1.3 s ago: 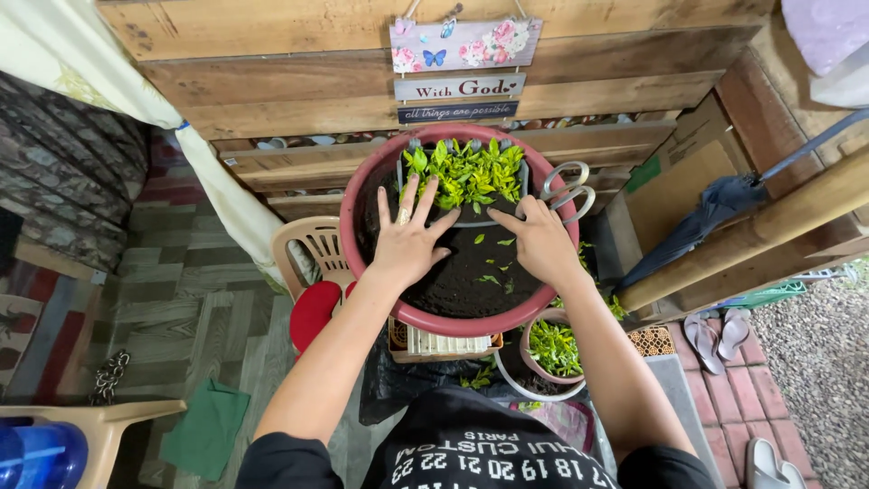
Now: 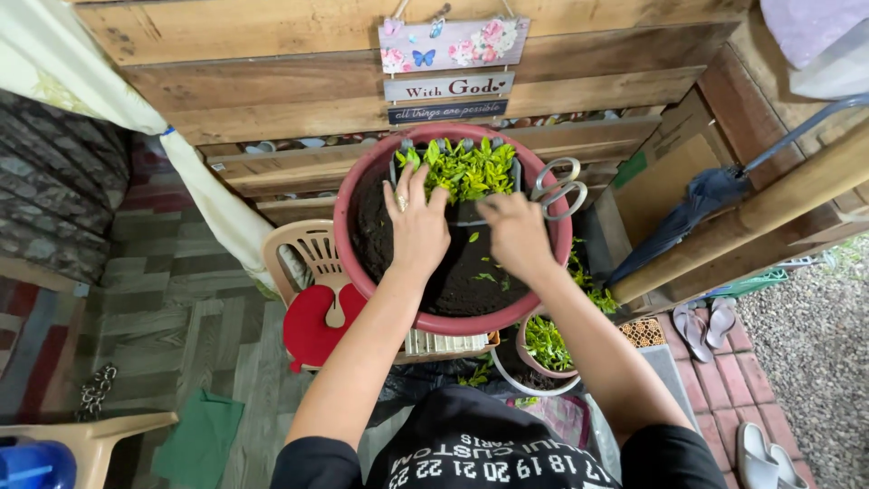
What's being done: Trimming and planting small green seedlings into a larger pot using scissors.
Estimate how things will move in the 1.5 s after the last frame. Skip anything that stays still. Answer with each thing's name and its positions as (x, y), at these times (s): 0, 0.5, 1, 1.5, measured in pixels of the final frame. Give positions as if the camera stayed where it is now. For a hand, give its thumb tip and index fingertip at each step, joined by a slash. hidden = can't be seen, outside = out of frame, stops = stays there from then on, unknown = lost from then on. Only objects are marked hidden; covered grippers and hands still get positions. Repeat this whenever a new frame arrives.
small green leaf cutting: (474, 236) (471, 239) (469, 241) (492, 265)
left hand: (435, 212)/(442, 194) (467, 239)/(465, 212) (442, 216)/(448, 203) (446, 215)/(451, 205)
right hand: (497, 231)/(479, 208) (519, 234)/(497, 207) (484, 258)/(465, 252) (501, 265)/(489, 255)

